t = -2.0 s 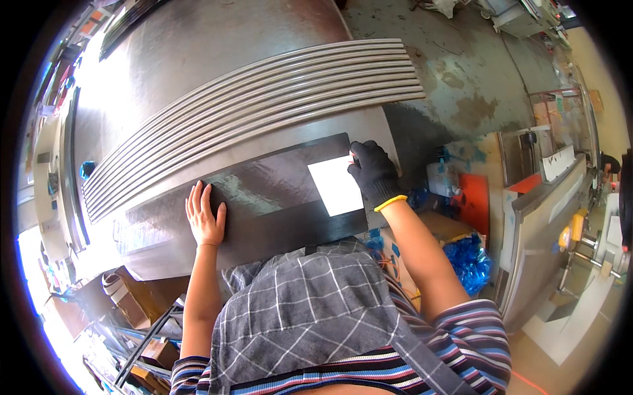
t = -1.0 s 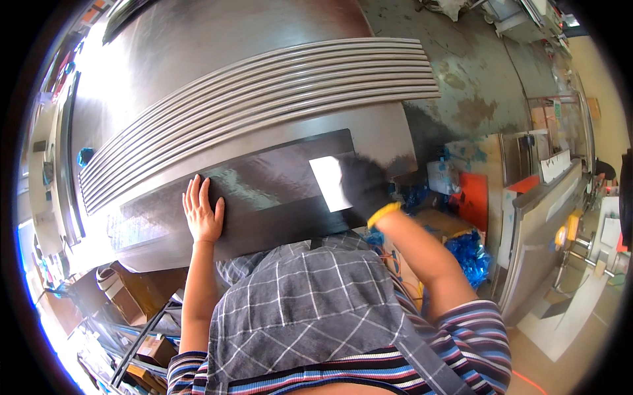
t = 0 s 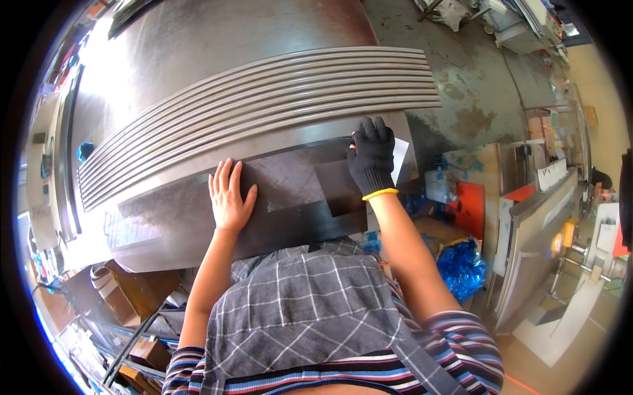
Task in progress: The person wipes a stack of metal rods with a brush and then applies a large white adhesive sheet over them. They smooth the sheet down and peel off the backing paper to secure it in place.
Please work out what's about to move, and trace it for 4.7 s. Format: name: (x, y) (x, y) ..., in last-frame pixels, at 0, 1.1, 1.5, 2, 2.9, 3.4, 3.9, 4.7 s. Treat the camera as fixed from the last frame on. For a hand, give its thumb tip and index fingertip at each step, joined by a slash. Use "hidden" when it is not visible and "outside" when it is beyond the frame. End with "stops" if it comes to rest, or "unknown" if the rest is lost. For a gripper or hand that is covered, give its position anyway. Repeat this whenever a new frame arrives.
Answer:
long black sheet with white backing: (259, 205) (231, 219) (226, 219) (224, 223) outside (294, 30) (284, 21) (272, 41)
left hand: (252, 187)/(239, 163) (160, 197)/(164, 191) (148, 206)/(150, 203) (135, 224)/(136, 220) unknown
right hand: (353, 147)/(358, 134) (371, 185)/(367, 181) (360, 144)/(361, 150) (364, 148)/(371, 154) (506, 26)/(500, 16) (442, 42)/(443, 42) (433, 60)/(437, 66) (441, 67)/(445, 72)

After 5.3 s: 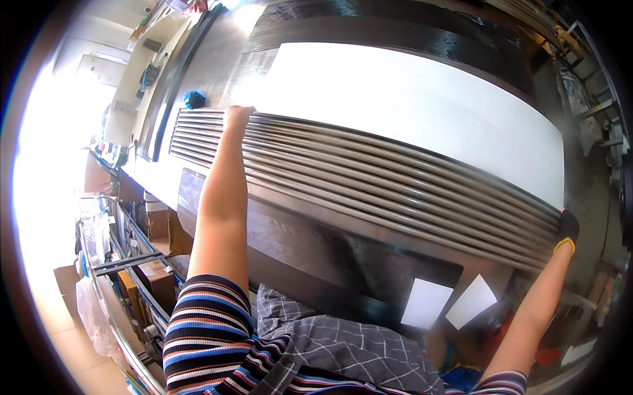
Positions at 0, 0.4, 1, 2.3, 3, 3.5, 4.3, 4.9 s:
long black sheet with white backing: (415, 101) (415, 103) (421, 84) stops
long black sheet with white backing: (401, 28) (401, 28) (401, 28) (416, 10) (402, 141) (317, 253) (349, 264) (327, 264)
left hand: (254, 108)/(250, 113) (254, 110)/(251, 116) (259, 98)/(249, 93) (337, 22)/(340, 33) (203, 90)/(212, 73) (231, 258)/(234, 252) (339, 255)/(335, 230) (360, 241)/(378, 235)
right hand: (565, 209)/(563, 215) (565, 209)/(562, 213) (567, 201)/(568, 201) (539, 4)/(537, 4) (562, 313)/(572, 295) (415, 341)/(424, 343) (438, 290)/(454, 281) (440, 304)/(439, 303)

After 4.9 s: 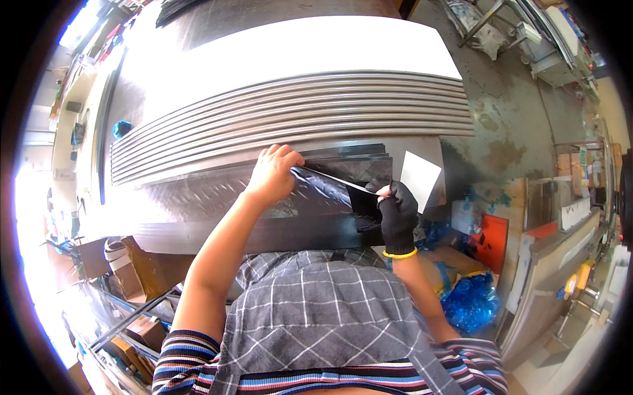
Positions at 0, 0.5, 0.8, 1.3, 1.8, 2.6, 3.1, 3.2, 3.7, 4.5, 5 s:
long black sheet with white backing: (267, 212) (265, 212) (264, 218) (248, 218) (245, 220) (242, 225) (247, 229) (249, 230) (237, 237) (214, 238) (197, 252)
left hand: (284, 173)/(296, 162) (259, 183)/(266, 175) (205, 185)/(210, 184) (171, 195)/(174, 193) (149, 200)/(152, 198) (147, 209)/(146, 208) (145, 214)/(145, 218) (145, 217)/(146, 220) (144, 222)/(146, 222) (149, 213)/(152, 215) (133, 256)/(133, 254)
right hand: (383, 194)/(381, 194) (383, 183)/(377, 178) (384, 194)/(379, 189) (397, 182)/(392, 180) (404, 178)/(406, 184) (409, 176)/(408, 180) (416, 177)/(413, 181) (415, 177)/(411, 180) (416, 176)/(411, 173) (162, 202)/(169, 196) (162, 206)/(171, 197)

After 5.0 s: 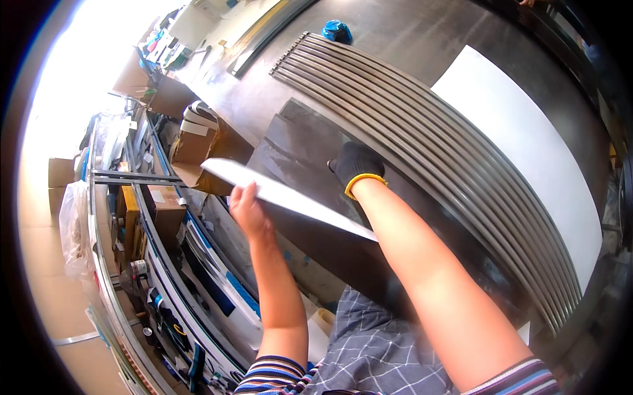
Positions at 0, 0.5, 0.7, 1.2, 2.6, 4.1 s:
long black sheet with white backing: (321, 232) (449, 319) (469, 325) (464, 307) (568, 207) (543, 164)
left hand: (251, 182)/(252, 179) (205, 203)/(205, 197) (202, 188)/(204, 179) (173, 161)/(182, 148) (399, 67)/(397, 65) (385, 72)/(383, 77)
right hand: (333, 162)/(348, 161) (517, 313)/(525, 284) (517, 319)/(534, 298) (509, 304)/(515, 294) (574, 286)/(573, 287) (564, 297)/(560, 299)

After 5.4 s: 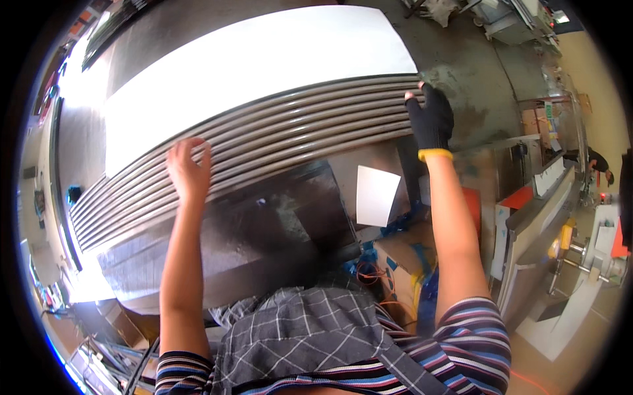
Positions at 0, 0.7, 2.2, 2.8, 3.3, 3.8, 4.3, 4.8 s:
long black sheet with white backing: (232, 242) (219, 242) (251, 264) (228, 240) (223, 262) (220, 259) (202, 298) (233, 241)
left hand: (206, 150)/(201, 147) (263, 217)/(260, 189) (255, 287)/(255, 283) (169, 245)/(172, 234) (156, 284)/(156, 282) (185, 263)/(180, 262) (162, 327)/(156, 329) (113, 278)/(114, 277)
right hand: (401, 98)/(412, 91) (332, 183)/(332, 171) (310, 183)/(309, 186) (294, 208)/(287, 207) (303, 204)/(291, 202) (165, 251)/(169, 243) (161, 257)/(161, 250) (361, 225)/(333, 181)

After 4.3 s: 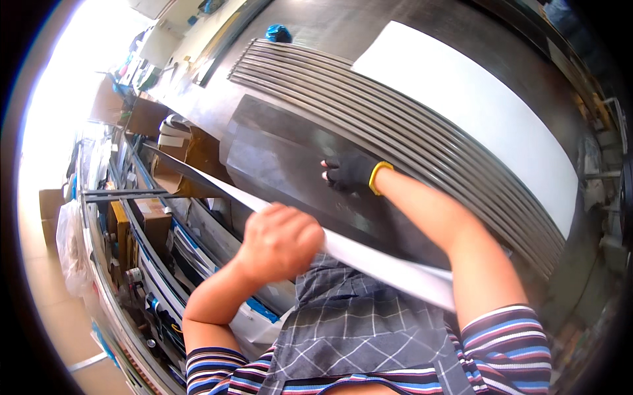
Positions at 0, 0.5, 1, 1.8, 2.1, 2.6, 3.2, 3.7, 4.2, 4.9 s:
long black sheet with white backing: (307, 235) (461, 269) (509, 232) (533, 150) (529, 150) (527, 148) (493, 118) (485, 109) (484, 111) (526, 149)
left hand: (311, 241)/(307, 238) (295, 147)/(302, 148) (332, 58)/(338, 56) (464, 111)/(460, 106) (465, 123)/(462, 117) (452, 132)/(453, 126) (353, 72)/(351, 73) (323, 69)/(317, 71) (320, 73)/(309, 73) (431, 246)/(444, 232)
right hand: (327, 177)/(326, 170) (515, 302)/(510, 265) (547, 275)/(551, 271) (571, 230)/(570, 229) (563, 234)/(560, 239) (558, 236)/(556, 239) (558, 239)/(555, 244) (560, 244)/(557, 247) (560, 242)/(558, 247) (494, 262)/(506, 256)

